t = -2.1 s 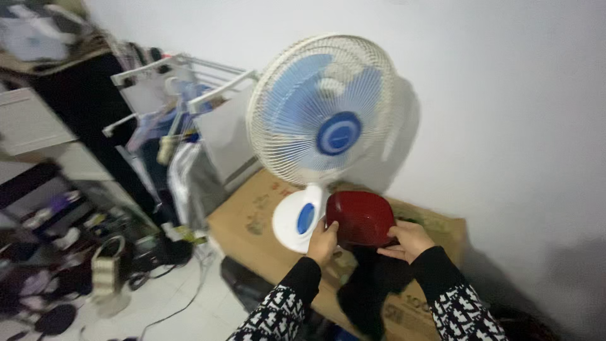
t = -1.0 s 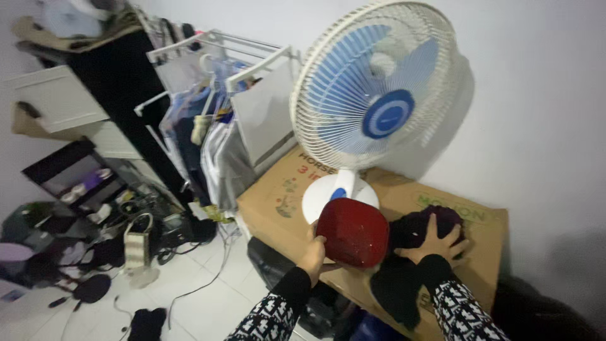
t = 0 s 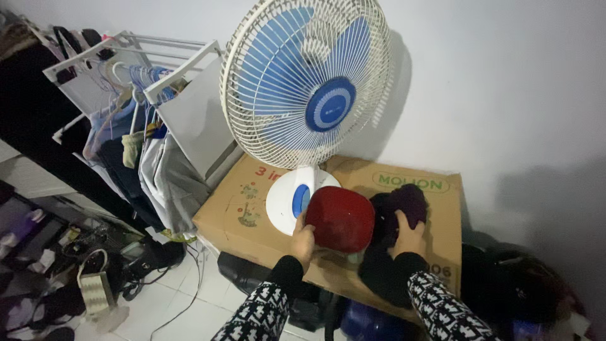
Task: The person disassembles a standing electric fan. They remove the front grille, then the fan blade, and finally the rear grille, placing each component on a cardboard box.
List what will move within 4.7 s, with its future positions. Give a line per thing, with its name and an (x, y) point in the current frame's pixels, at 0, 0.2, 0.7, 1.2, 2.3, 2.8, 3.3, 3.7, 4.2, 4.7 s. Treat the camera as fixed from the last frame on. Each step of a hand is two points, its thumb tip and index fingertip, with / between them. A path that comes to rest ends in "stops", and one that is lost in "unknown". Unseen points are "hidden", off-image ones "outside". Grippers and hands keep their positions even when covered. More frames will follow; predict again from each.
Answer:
red square bowl: (340, 219) (338, 225) (320, 235) (227, 260) outside outside outside outside outside outside
black and dark purple cloth: (393, 232) (393, 238) (383, 253) (289, 246) (146, 310) (138, 313) (176, 309) (218, 313) (240, 314) (254, 329)
left hand: (312, 226)/(309, 207) (310, 229)/(308, 208) (286, 237)/(289, 225) (192, 274)/(178, 250) outside outside outside outside outside outside
right hand: (389, 250)/(400, 212) (389, 242)/(408, 216) (375, 256)/(401, 235) (289, 263)/(298, 231) (138, 331)/(128, 302) outside/(105, 324) (153, 335)/(140, 324) (198, 337)/(183, 327) outside/(200, 329) outside/(185, 331)

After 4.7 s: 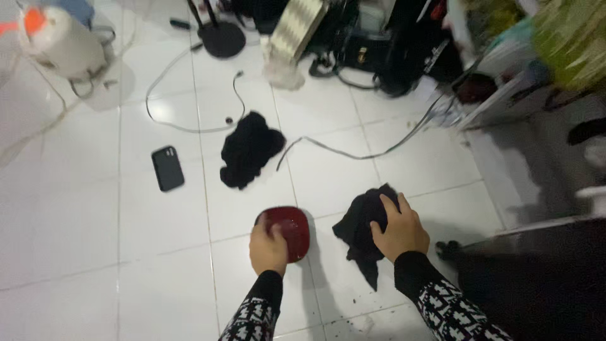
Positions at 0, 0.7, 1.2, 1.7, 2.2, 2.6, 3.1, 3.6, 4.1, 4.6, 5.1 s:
left hand: (275, 227)/(265, 216) outside unknown
right hand: (373, 225)/(383, 195) outside unknown

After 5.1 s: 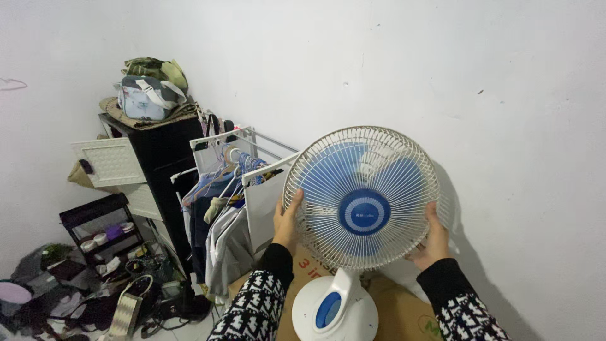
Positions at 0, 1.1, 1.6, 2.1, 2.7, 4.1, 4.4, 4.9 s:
white and blue electric fan: (360, 214) (363, 227) (362, 226) (361, 227) (359, 226) (368, 233) stops
left hand: (298, 193)/(288, 190) (299, 216)/(285, 211) (287, 241)/(289, 232) (317, 268)/(318, 261) (320, 276)/(327, 273) (353, 153)/(352, 148) (353, 151)/(351, 148) (357, 150)/(359, 136)
right hand: (433, 201)/(418, 207) (442, 226)/(427, 223) (427, 242)/(423, 245) (399, 264)/(388, 273) (367, 281)/(367, 270) (357, 182)/(379, 163) (363, 166)/(380, 165) (366, 162)/(385, 168)

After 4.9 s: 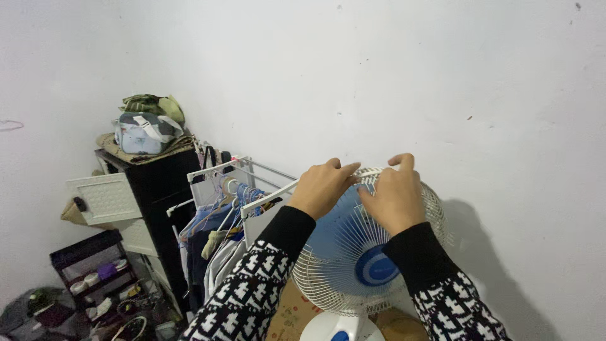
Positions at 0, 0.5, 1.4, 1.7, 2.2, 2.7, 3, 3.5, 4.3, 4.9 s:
left hand: (353, 178)/(354, 165) (353, 180)/(347, 179) (370, 184)/(360, 174) (378, 177)/(370, 174) (371, 178)/(363, 178) (374, 172)/(369, 173) (370, 174)/(364, 170) (326, 202)/(327, 183) (320, 204)/(322, 190) (290, 237)/(290, 219)
right hand: (362, 189)/(381, 195) (362, 193)/(387, 169) (369, 192)/(388, 188) (380, 189)/(397, 192) (377, 196)/(396, 202) (378, 196)/(394, 198) (377, 195)/(393, 189) (341, 206)/(346, 202) (329, 221)/(347, 214) (310, 236)/(319, 224)

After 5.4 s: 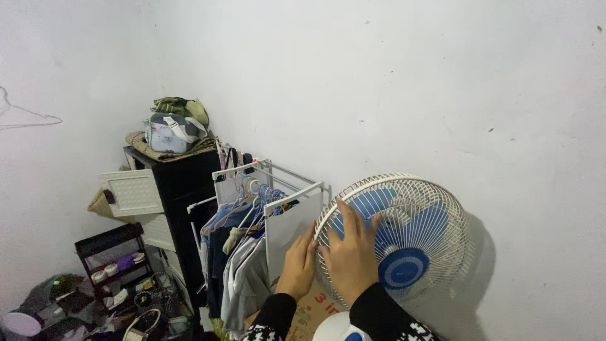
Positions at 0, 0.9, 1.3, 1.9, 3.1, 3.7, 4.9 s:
left hand: (313, 241)/(313, 221) (314, 237)/(315, 221) (318, 238)/(315, 223) (318, 236)/(317, 227) (312, 261)/(308, 243) (315, 267)/(311, 245) (312, 264)/(317, 251)
right hand: (321, 248)/(330, 230) (331, 243)/(334, 239) (330, 244)/(337, 239) (333, 245)/(339, 238) (329, 267)/(329, 252) (323, 283)/(327, 259) (331, 278)/(329, 260)

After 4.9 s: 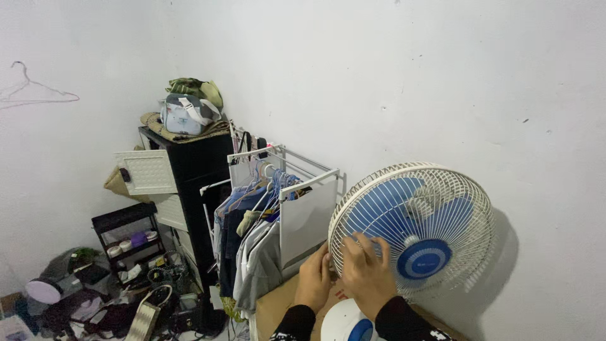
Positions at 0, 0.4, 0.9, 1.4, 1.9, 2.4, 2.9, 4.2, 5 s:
white and blue electric fan: (408, 250) (408, 250) (404, 249) (407, 250) (417, 253) (421, 257) (409, 250) (400, 256) (395, 250)
left hand: (327, 252)/(332, 239) (318, 246)/(325, 238) (327, 259)/(331, 249) (328, 251)/(328, 251) (366, 229)/(333, 212) (419, 218)/(378, 187) (489, 218)/(477, 173) (450, 223)/(451, 188) (449, 213)/(441, 190)
right hand: (347, 267)/(345, 248) (345, 272)/(348, 255) (350, 276)/(348, 255) (377, 268)/(384, 242) (432, 245)/(445, 217) (467, 221)/(494, 195) (489, 212)/(477, 203) (477, 226)/(476, 235) (471, 223)/(475, 231)

